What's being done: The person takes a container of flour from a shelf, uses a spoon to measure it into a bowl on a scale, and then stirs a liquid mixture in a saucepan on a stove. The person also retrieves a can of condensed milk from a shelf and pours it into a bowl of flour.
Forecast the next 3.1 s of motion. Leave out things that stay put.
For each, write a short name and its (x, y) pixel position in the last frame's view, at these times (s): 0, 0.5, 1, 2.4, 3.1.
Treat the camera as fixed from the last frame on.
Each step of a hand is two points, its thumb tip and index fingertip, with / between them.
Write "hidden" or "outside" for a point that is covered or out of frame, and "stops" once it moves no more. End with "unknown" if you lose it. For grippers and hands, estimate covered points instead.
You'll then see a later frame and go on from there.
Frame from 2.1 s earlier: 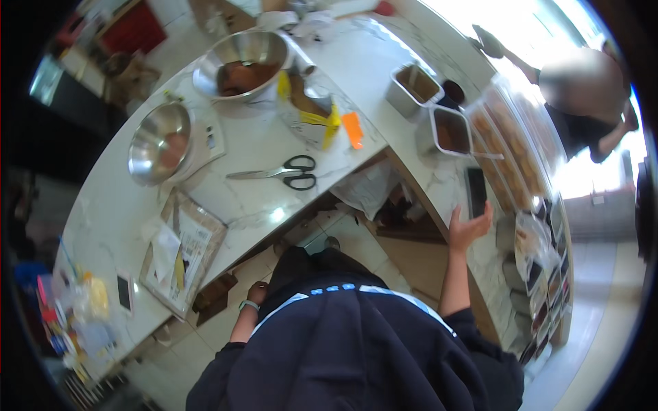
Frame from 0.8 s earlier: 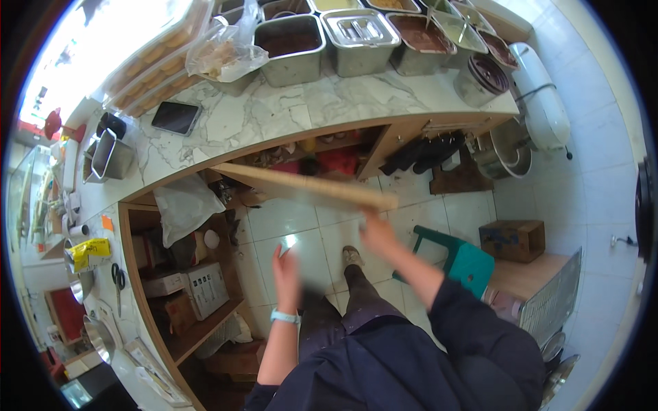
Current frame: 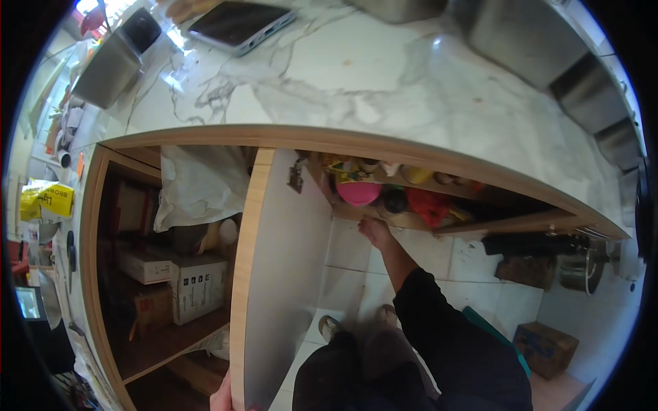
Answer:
wooden cabinet door: (269, 277) (277, 256) (258, 286) (272, 264) (272, 264)
clear plastic flour container: (355, 202) (349, 199) (354, 206) outside outside
round pink lid: (358, 191) (350, 185) (359, 197) outside hidden
left hand: outside/(238, 372) outside/(240, 385) (250, 396)/(238, 356) outside outside
right hand: (364, 212)/(362, 210) (360, 186)/(368, 183) (365, 214)/(365, 215) outside unknown

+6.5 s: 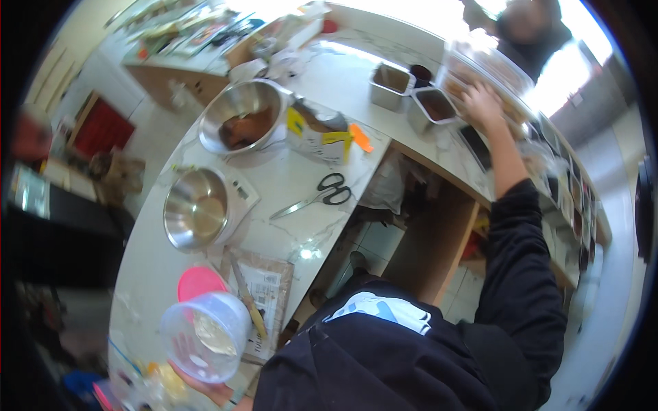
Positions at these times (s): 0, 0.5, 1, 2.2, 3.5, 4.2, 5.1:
clear plastic flour container: (206, 335) (202, 335) (138, 300) (148, 288) stops
round pink lid: (202, 285) (202, 285) (202, 285) (191, 315) (222, 346) stops
long metal spoon: hidden (449, 114) (467, 121) (455, 109) (481, 108) hidden (458, 154)
white paper tissue: (215, 283) (215, 283) (215, 283) (215, 283) (215, 283) hidden (396, 192)
square steel tin of cocoa powder: (433, 109) (433, 109) (433, 109) (433, 109) (442, 128) stops
left hand: (166, 363)/(172, 339) (206, 374)/(182, 356) (139, 345)/(127, 333) (183, 336)/(173, 332) (215, 301)/(212, 295) (299, 241)/(294, 237) (396, 202)/(395, 201)
right hand: (460, 95)/(467, 88) (470, 109)/(480, 113) (479, 128)/(481, 127) (465, 133)/(466, 131) (475, 131)/(481, 138) (473, 166)/(471, 166) (476, 172)/(474, 172)

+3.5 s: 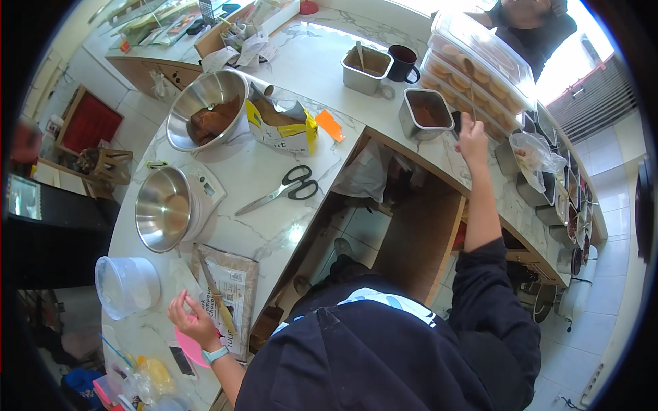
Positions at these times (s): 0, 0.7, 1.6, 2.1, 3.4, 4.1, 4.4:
long metal spoon: (472, 92) hidden (443, 143) (459, 136) (449, 128) (367, 151) (256, 242)
white paper tissue: (183, 277) hidden (375, 180) hidden (254, 245) (248, 248) (237, 235)
left hand: (186, 297)/(183, 291) (260, 239)/(255, 234) (371, 193)/(370, 192) (328, 222)/(315, 219) (230, 247)/(230, 235) (241, 239)/(254, 217) (220, 229)/(239, 216)
right hand: (465, 117)/(471, 126) (460, 156)/(458, 156) (462, 164)/(461, 163) (475, 164)/(472, 162) (461, 147)/(449, 151) (397, 181)/(390, 194) (286, 265)/(291, 265)

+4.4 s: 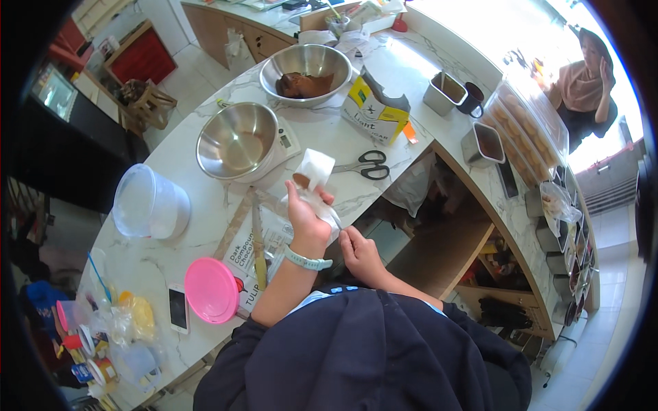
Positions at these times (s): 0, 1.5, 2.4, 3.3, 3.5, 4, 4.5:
clear plastic flour container: (150, 204) (150, 204) (150, 204) (156, 203) (161, 207) (163, 208) (163, 155)
long metal spoon: (321, 203) (335, 201) (305, 236) (172, 183) (152, 199) (160, 186) (200, 147)
white paper tissue: (317, 185) (227, 212) (259, 224) (219, 242) stops
left hand: (289, 180)/(312, 174) (240, 211)/(243, 203) (268, 233)/(269, 225) (139, 225)/(132, 218) (138, 227)/(125, 215) (142, 220)/(145, 228) (151, 154)/(145, 168)
right hand: (344, 233)/(345, 235) (374, 231)/(380, 239) (339, 240)/(350, 242) (212, 175)/(205, 171) (172, 187)/(164, 181) (174, 179)/(176, 175) (212, 125)/(216, 133)

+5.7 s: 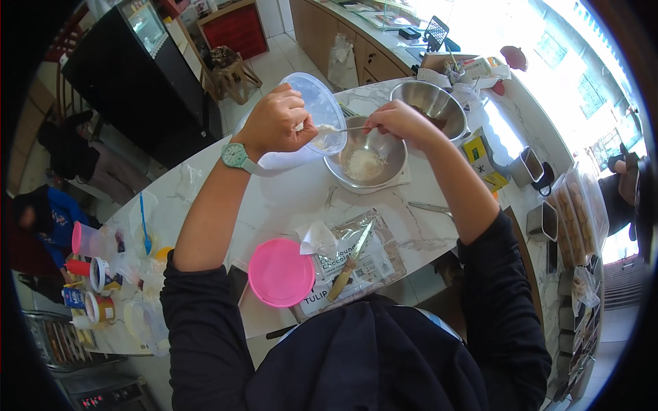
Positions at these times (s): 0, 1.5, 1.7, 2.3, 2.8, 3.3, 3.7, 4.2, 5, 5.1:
clear plastic flour container: (298, 123) (289, 132) (299, 132) (292, 131) (307, 130) (288, 133) (278, 136) (295, 136) (302, 139) (305, 139)
long metal spoon: (344, 129) (383, 131) (328, 116) (370, 123) (335, 117) (355, 124) (372, 117) (339, 147) (340, 115) (345, 117)
left hand: (307, 119)/(295, 120) (286, 124)/(275, 129) (298, 128)/(286, 132) (292, 124)/(280, 130) (307, 122)/(294, 128) (300, 123)/(287, 128) (286, 126)/(274, 133) (324, 124)/(307, 128) stops
right hand: (370, 123)/(368, 131) (403, 141)/(398, 133) (364, 124)/(357, 114) (404, 124)/(399, 126) (357, 121)/(352, 118) (393, 117)/(388, 122) (409, 126)/(403, 120) (352, 140)/(351, 142) (360, 114)/(356, 110) (359, 120)/(357, 118)

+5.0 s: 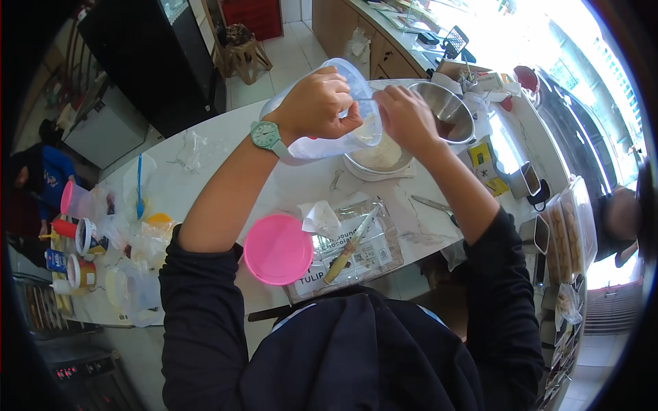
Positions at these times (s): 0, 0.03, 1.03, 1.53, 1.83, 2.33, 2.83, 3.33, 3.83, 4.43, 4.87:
clear plastic flour container: (329, 113) (332, 113) (322, 115) (324, 115) (312, 119) (330, 123) (314, 124) (317, 126) (321, 126) (321, 126) (334, 123)
long metal spoon: (363, 100) (367, 103) (366, 97) (375, 119) (407, 119) (396, 116) (384, 114) (373, 97) (372, 101) (379, 93) (368, 135)
left hand: (351, 105)/(332, 108) (355, 105)/(335, 108) (347, 102)/(328, 106) (352, 106)/(333, 110) (339, 106)/(319, 111) (362, 113)/(341, 117) (336, 111)/(317, 117) (339, 110)/(319, 117) (339, 109)/(320, 116) (339, 109)/(320, 117) (355, 111)/(334, 115)
right hand: (382, 102)/(379, 98) (380, 107)/(378, 106) (395, 99)/(391, 94) (399, 117)/(397, 119) (434, 117)/(433, 115) (380, 118)/(378, 115) (418, 115)/(412, 117) (414, 103)/(410, 97) (409, 98)/(405, 95) (419, 98)/(416, 95) (383, 129)/(381, 130)

